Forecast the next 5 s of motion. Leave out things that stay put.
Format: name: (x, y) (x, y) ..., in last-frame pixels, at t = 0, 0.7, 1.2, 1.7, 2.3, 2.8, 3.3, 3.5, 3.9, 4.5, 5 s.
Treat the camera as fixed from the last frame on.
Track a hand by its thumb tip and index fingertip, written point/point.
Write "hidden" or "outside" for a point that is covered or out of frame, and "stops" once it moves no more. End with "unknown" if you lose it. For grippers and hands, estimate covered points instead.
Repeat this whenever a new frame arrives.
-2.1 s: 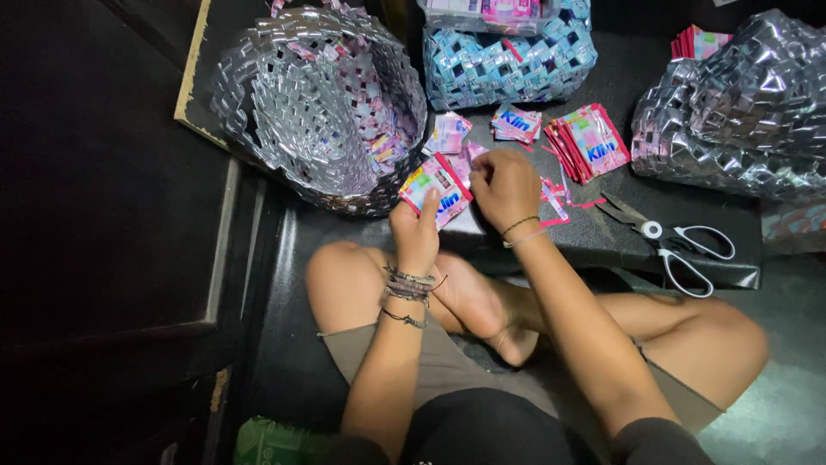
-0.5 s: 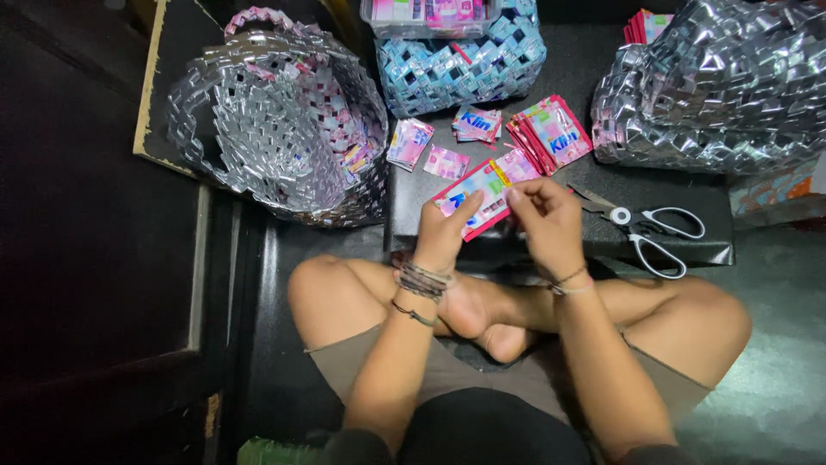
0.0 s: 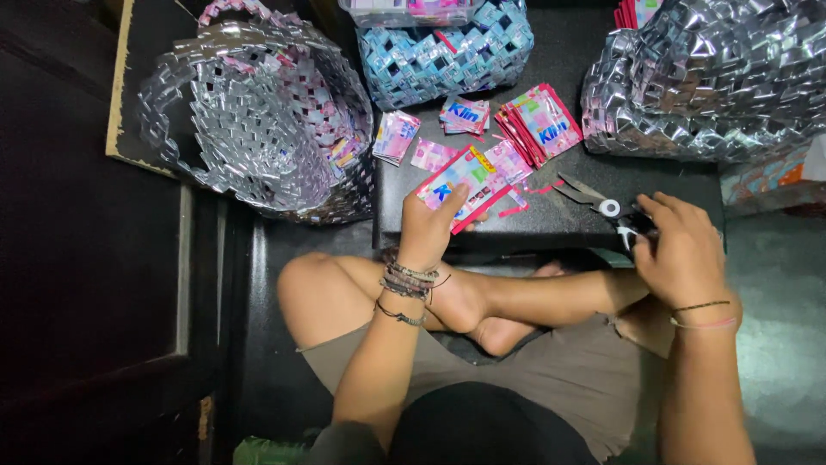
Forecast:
black and white scissors: (617, 213) (609, 225) (542, 252) (543, 251) (544, 249) (545, 247) (547, 247) (548, 245) (553, 236) (623, 214) (619, 213)
pink Klin sachet with yellow top: (462, 189) (455, 194) (451, 202) (456, 207) (464, 213) (471, 217) (476, 220) (477, 222) (475, 213) (441, 171) (441, 168)
left hand: (468, 187)/(470, 188) (458, 194)/(458, 192) (464, 209)/(456, 205) (461, 223)/(449, 210) (471, 226)/(460, 215) (479, 219)/(471, 207) (485, 222)/(474, 210) (491, 221)/(482, 209) (484, 212)/(475, 202) (427, 173)/(434, 164) (434, 170)/(435, 178)
right hand: (645, 241)/(641, 196) (616, 260)/(620, 217) (540, 291)/(540, 237) (541, 283)/(541, 238) (543, 283)/(543, 239) (542, 282)/(543, 238) (542, 278)/(543, 234) (542, 278)/(543, 234) (545, 267)/(550, 223) (638, 250)/(644, 204) (531, 177)/(548, 178)

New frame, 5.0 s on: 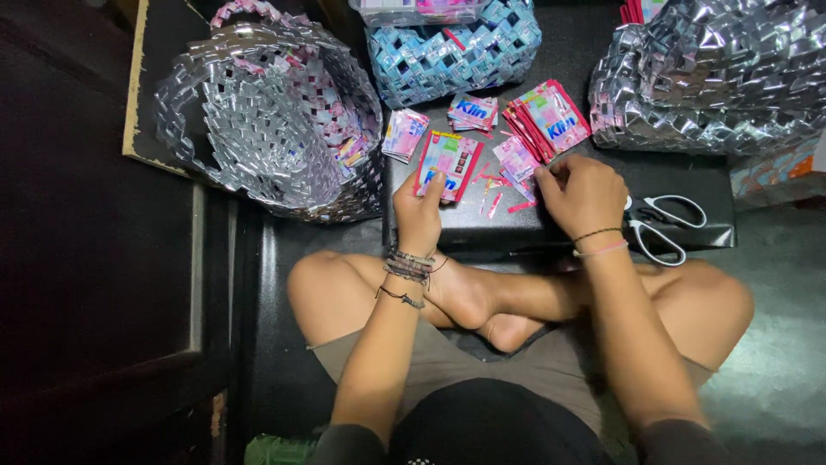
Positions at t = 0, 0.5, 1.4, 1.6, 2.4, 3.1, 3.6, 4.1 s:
pink Klin sachet with yellow top: (448, 167) (449, 167) (456, 175) (458, 177) (459, 182) stops
small pink wrapper piece: (516, 159) (502, 156) (476, 156) (468, 162) (456, 163) stops
left hand: (441, 169)/(442, 177) (446, 172)/(443, 179) (452, 176)/(452, 180) (455, 179)/(457, 176) (454, 175)/(465, 173) (451, 175)/(461, 176) (450, 184)/(459, 169) (449, 183)/(457, 169)
right hand: (537, 176)/(555, 176) (514, 168)/(536, 168) (503, 150)/(512, 142) (492, 147)/(500, 143) (483, 146)/(487, 147) (481, 159)/(486, 136) (475, 161)/(462, 146) (494, 161)/(483, 144)

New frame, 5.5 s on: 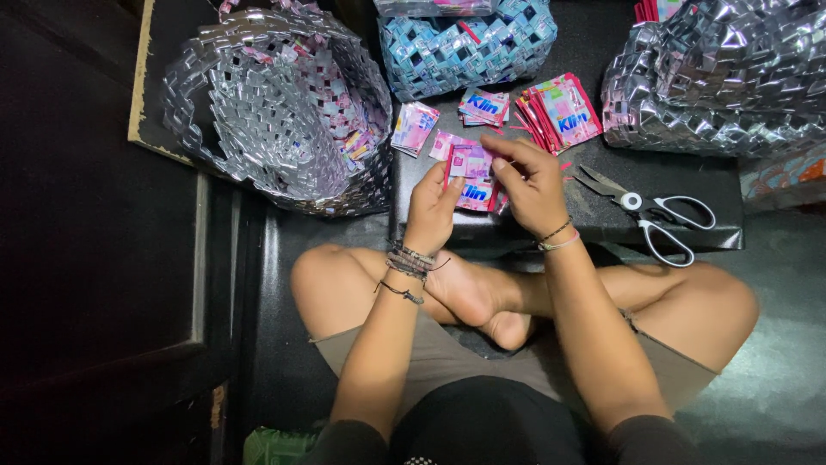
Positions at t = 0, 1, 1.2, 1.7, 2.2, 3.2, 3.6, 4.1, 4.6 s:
pink Klin sachet with yellow top: (472, 180) (476, 182) (475, 182) (476, 178) (476, 178) (485, 192) (485, 198) (500, 208) (497, 182)
small pink wrapper piece: (471, 161) (472, 164) (471, 163) (472, 163) (472, 162) (480, 176) (478, 181) (485, 193) (477, 180)
left hand: (460, 179)/(469, 165) (460, 179)/(469, 166) (462, 179)/(471, 166) (459, 178)/(468, 164) (457, 178)/(467, 165) (471, 180)/(469, 196) (474, 181)/(474, 192) (486, 190)/(483, 210) (475, 175)/(461, 202)
right hand: (494, 161)/(483, 140) (490, 156)/(471, 141) (491, 152)/(474, 134) (471, 189)/(482, 136) (470, 181)/(478, 137) (491, 169)/(493, 175) (489, 171)/(493, 176) (494, 178)/(497, 176) (664, 220)/(665, 195)

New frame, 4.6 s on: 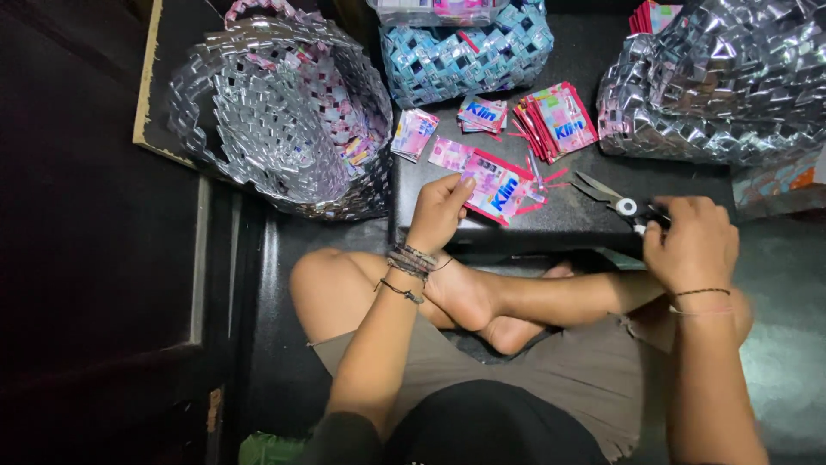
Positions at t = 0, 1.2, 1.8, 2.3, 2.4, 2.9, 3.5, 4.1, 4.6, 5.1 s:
black and white scissors: (634, 212) (545, 258) (545, 249) stops
pink Klin sachet with yellow top: (494, 187) (507, 161) (512, 169) (512, 169) (513, 168) (511, 168) (510, 167) (512, 168) (513, 164) (522, 161)
small pink wrapper piece: (475, 185) (485, 176) (490, 183) (490, 184) (491, 184) (489, 184) (488, 183) (490, 183) (499, 186) (502, 173)
left hand: (472, 180)/(458, 207) (490, 173)/(492, 178) (501, 180)/(501, 194) (500, 180)/(500, 194) (502, 181)/(501, 193) (500, 183)/(500, 194) (497, 183)/(497, 196) (501, 180)/(500, 196) (519, 196)/(446, 154) (515, 194)/(507, 189)
right hand: (657, 226)/(659, 202) (537, 293)/(540, 243) (538, 281)/(541, 239) (538, 280)/(542, 241) (537, 280)/(541, 240) (539, 280)/(541, 239) (536, 279)/(539, 239) (537, 276)/(542, 239) stops

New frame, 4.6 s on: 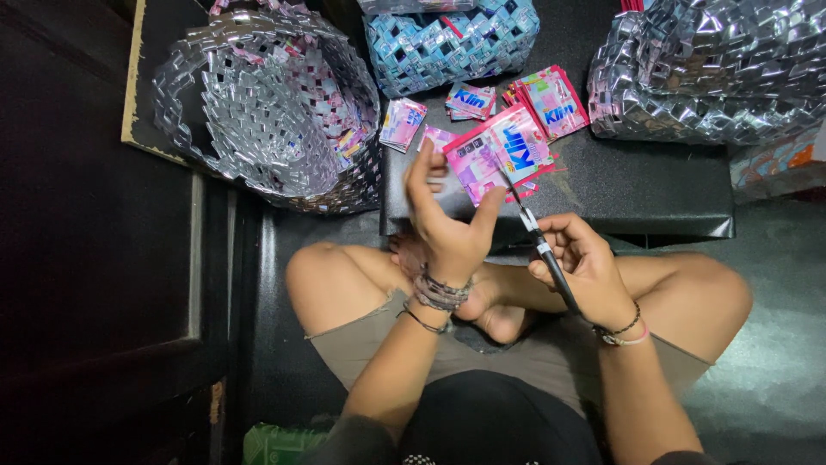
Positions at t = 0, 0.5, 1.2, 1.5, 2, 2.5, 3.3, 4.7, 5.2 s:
black and white scissors: (537, 234) (535, 234) (539, 219) (535, 222) (534, 227) (538, 224) (537, 229) (539, 215) (601, 205)
pink Klin sachet with yellow top: (501, 152) (509, 149) (514, 142) (511, 148) (508, 150) (516, 155) (513, 165) (522, 169) (474, 162)
small pink wrapper piece: (480, 174) (483, 161) hidden hidden hidden (442, 175) stops
left hand: (500, 183)/(426, 143) (496, 182)/(489, 177) (466, 166)/(461, 137) (478, 157)/(479, 184) (491, 159)/(488, 178) (488, 165)/(483, 186) (494, 158)/(493, 166) (505, 165)/(501, 184) (462, 148)/(457, 175)
right hand: (529, 264)/(536, 226) (529, 265)/(535, 231) (533, 247)/(537, 222) (529, 251)/(535, 225) (527, 256)/(535, 224) (530, 253)/(539, 222) (530, 257)/(536, 226) (532, 244)/(539, 214) (588, 235)/(626, 204)

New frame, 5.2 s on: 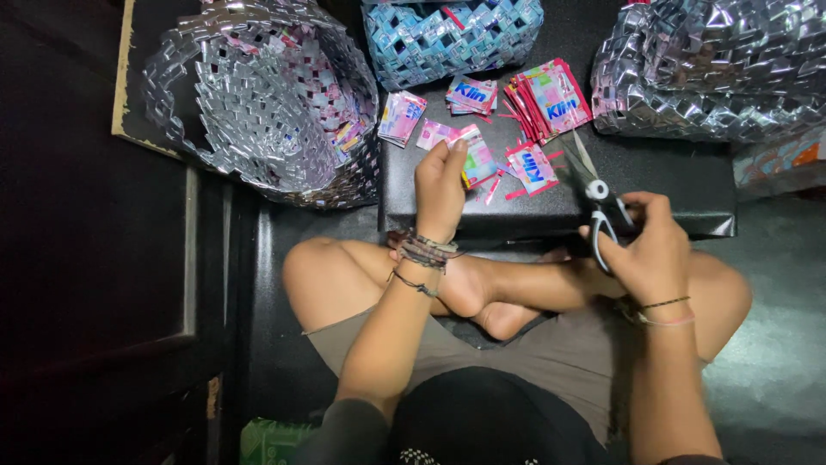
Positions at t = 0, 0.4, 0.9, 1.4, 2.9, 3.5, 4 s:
black and white scissors: (601, 201) (618, 194) (614, 188) (614, 188) (613, 194) (586, 229) (569, 233)
pink Klin sachet with yellow top: (474, 158) (473, 171) (491, 204) (490, 197) (491, 194) (484, 194) (495, 208)
left hand: (461, 142)/(457, 171) (476, 159)/(474, 168) (506, 196)/(478, 218) (499, 190)/(471, 214) (497, 185)/(469, 211) (499, 191)/(469, 214) (510, 210)/(477, 225)
right hand: (588, 232)/(627, 201) (616, 230)/(643, 190) (514, 214)/(522, 204) (503, 215)/(509, 210) (608, 242)/(637, 190) (585, 273)/(586, 215) (574, 279)/(568, 222)

